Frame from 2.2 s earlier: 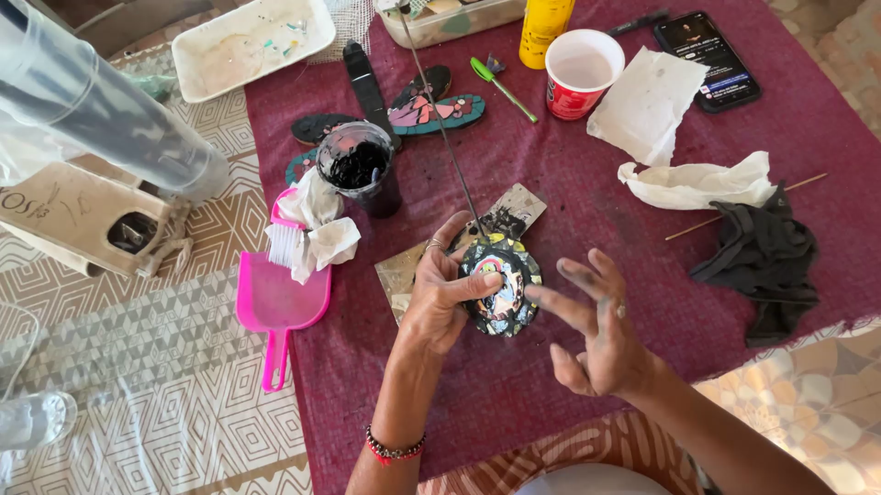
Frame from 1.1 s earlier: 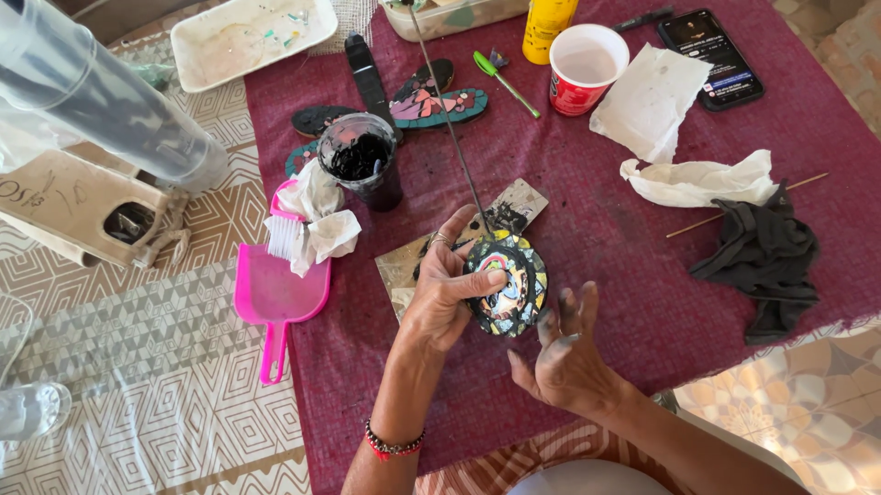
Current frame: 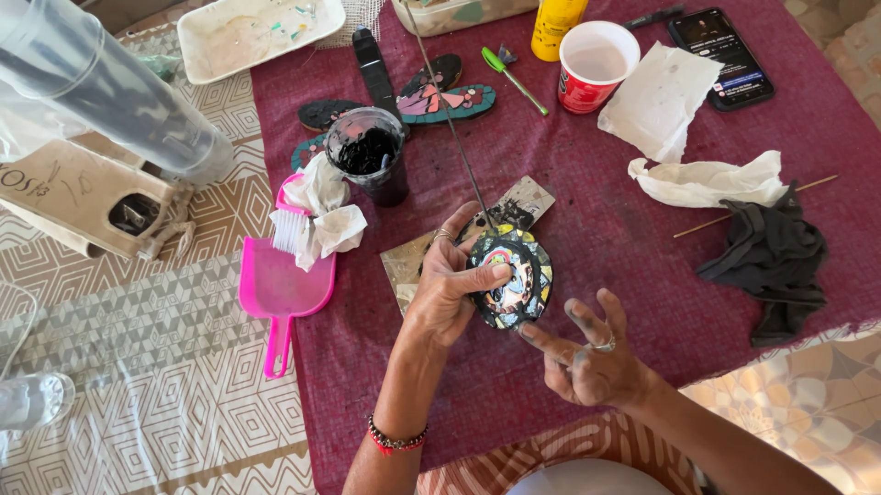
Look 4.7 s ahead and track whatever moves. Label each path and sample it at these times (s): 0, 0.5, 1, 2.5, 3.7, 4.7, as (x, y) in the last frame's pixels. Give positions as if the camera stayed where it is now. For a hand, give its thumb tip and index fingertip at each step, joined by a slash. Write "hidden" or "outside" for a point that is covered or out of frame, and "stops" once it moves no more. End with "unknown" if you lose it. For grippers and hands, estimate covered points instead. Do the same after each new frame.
round mosaic face ornament on a metal rod: (509, 278) (509, 279) (510, 278) (542, 312) (434, 330) (427, 317)
left hand: (507, 269)/(477, 206) (506, 273)/(480, 210) (508, 274)/(482, 212) (542, 315)/(501, 290) (426, 338)/(405, 316) (416, 321)/(401, 306)
right hand: (555, 361)/(575, 360) (565, 335)/(574, 359) (546, 327)/(541, 337) (634, 337)/(699, 269) (531, 294)/(505, 209) (506, 304)/(491, 228)

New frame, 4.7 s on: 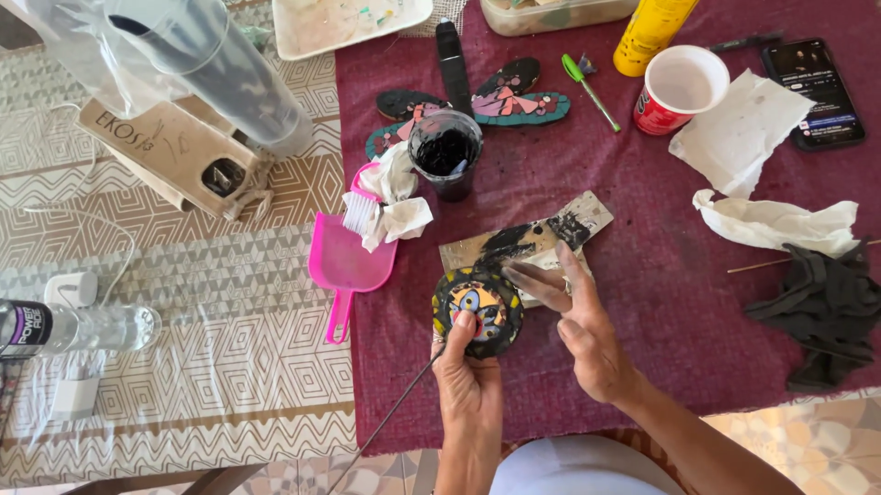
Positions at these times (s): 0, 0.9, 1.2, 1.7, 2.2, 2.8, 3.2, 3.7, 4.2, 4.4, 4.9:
round mosaic face ornament on a metal rod: (478, 312) (487, 311) (492, 312) (489, 314) (494, 317) (492, 318) (493, 313) (500, 303) stops
left hand: (469, 315)/(454, 297) (475, 313)/(468, 300) (480, 317)/(471, 311) (476, 318)/(469, 308) (483, 321)/(475, 311) (480, 322)/(474, 310) (480, 316)/(476, 305) (489, 308)/(484, 301) (487, 305)/(485, 302) (486, 305)/(485, 303) (491, 300)/(490, 301)
right hand: (564, 320)/(560, 248) (521, 374)/(573, 312) (516, 375)/(564, 320) (522, 380)/(552, 347) (560, 354)/(590, 278) (553, 380)/(570, 358) (550, 368)/(577, 340) (547, 358)/(552, 351) (540, 377)/(543, 367) (547, 368)/(532, 373) (542, 362)/(525, 376)

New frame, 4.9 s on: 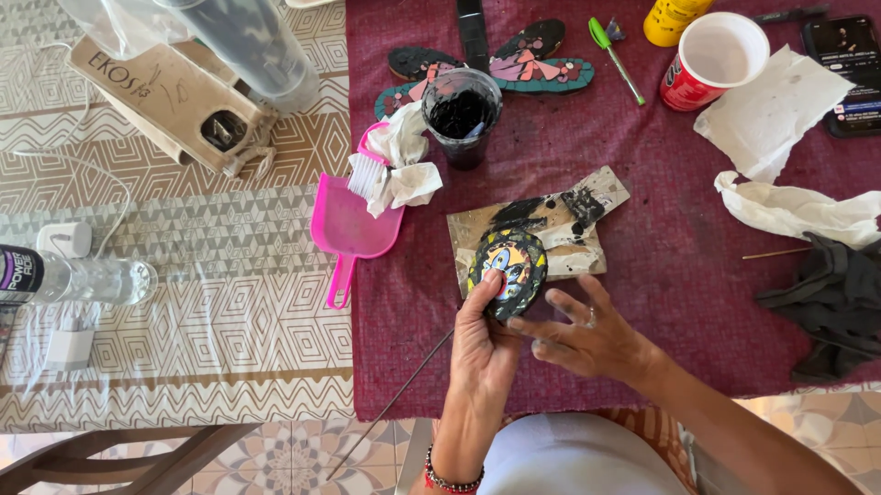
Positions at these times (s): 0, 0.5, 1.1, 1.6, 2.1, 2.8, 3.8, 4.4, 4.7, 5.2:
round mosaic face ornament on a metal rod: (508, 274) (512, 272) (517, 268) (533, 278) (550, 261) (578, 241) (544, 264) (536, 267) (534, 265) (525, 267)
left hand: (496, 271)/(494, 273) (502, 277)/(497, 271) (505, 272)/(501, 272) (525, 270)/(524, 273) (476, 303)/(538, 294) (524, 347)/(491, 307) (515, 310)/(516, 318) (509, 322)/(514, 324) stops
right hand: (544, 335)/(528, 348) (581, 295)/(547, 304) (570, 324)/(538, 330) (518, 348)/(614, 223) (534, 310)/(612, 211) (580, 252)/(607, 193) (597, 316)/(667, 249) (581, 312)/(635, 254) (579, 338)/(639, 297) (579, 296)/(628, 224)

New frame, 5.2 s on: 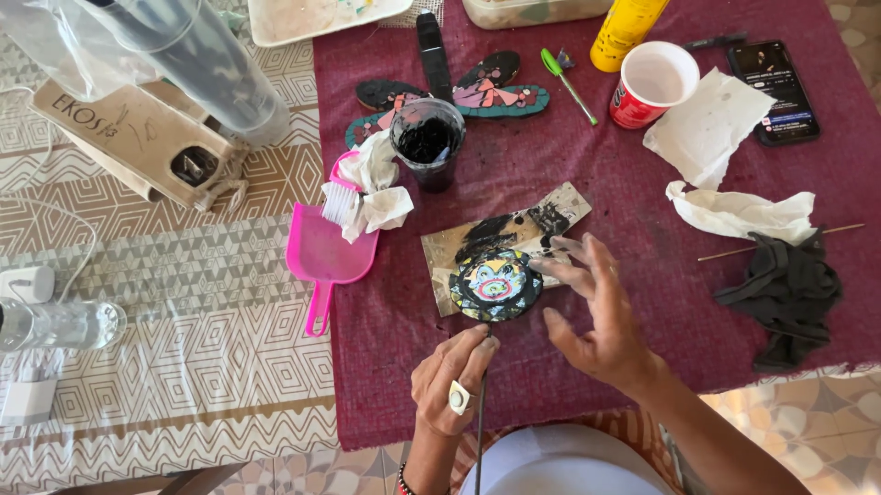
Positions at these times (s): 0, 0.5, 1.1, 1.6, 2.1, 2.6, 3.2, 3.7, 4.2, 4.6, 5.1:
round mosaic face ornament on a metal rod: (496, 285) (498, 286) (499, 283) (505, 285) (521, 289) stops
left hand: (487, 344)/(491, 343) (491, 349)/(497, 341) (495, 344)/(503, 335) (483, 326)/(494, 322) (491, 316)/(494, 312) (491, 315)/(492, 312) (491, 316)/(491, 311) (487, 313)/(490, 309) (485, 316)/(487, 313) (480, 318)/(486, 318) (470, 320)/(475, 320)
right hand: (549, 309)/(587, 238) (532, 311)/(580, 256) (537, 308)/(620, 253) (537, 336)/(599, 262) (540, 323)/(591, 274) (534, 326)/(576, 289) (530, 322)/(548, 322) (560, 322)/(611, 279) (559, 326)/(591, 272) (567, 319)/(586, 279) (589, 303)/(622, 243)

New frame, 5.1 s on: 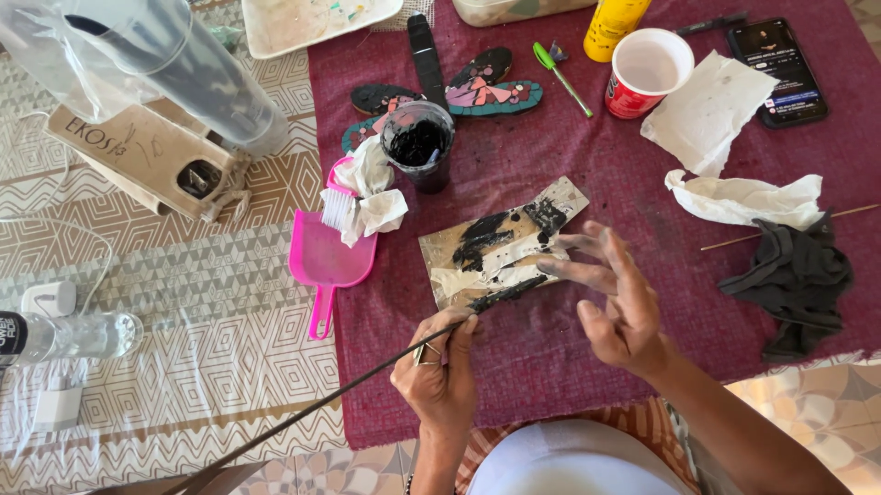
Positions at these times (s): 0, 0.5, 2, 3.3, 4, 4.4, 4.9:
round mosaic face ornament on a metal rod: (509, 292) (505, 293) (504, 286) (514, 299) (518, 298) (520, 301) (525, 308)
left hand: (464, 319)/(469, 319) (466, 315)/(469, 316) (478, 305)/(481, 301) (485, 317)/(496, 307) (493, 321)/(505, 313) (485, 328)/(504, 319) (485, 328)/(512, 329)
right hand: (585, 299)/(612, 237) (552, 328)/(576, 286) (572, 336)/(590, 294) (526, 364)/(548, 267) (538, 381)/(547, 343) (540, 356)/(553, 313) (562, 363)/(530, 288)

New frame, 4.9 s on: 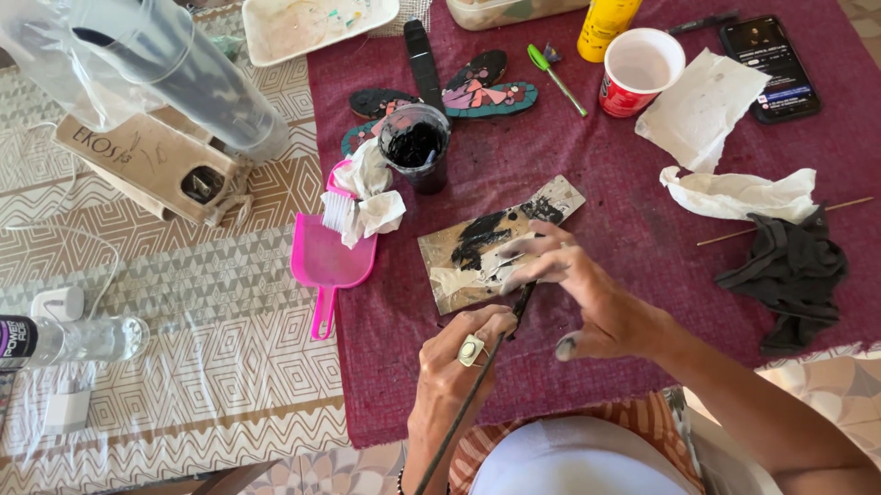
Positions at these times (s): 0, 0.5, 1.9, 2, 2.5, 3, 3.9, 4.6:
round mosaic face ornament on a metal rod: (522, 302) (523, 301) (533, 294) (531, 296) (528, 295) (525, 296) (498, 310) (481, 290)
left hand: (484, 323)/(510, 323) (482, 323)/(510, 328) (489, 339)/(509, 346) (490, 343)/(508, 347) (481, 343)/(505, 344) (487, 340)/(500, 341) (430, 323)/(424, 325) (417, 317)/(414, 314)
right hand: (558, 354)/(526, 282) (604, 326)/(579, 241) (580, 333)/(599, 229) (584, 331)/(603, 225) (553, 381)/(589, 285) (552, 391)/(584, 277) (676, 336)/(568, 230) (612, 360)/(597, 244)

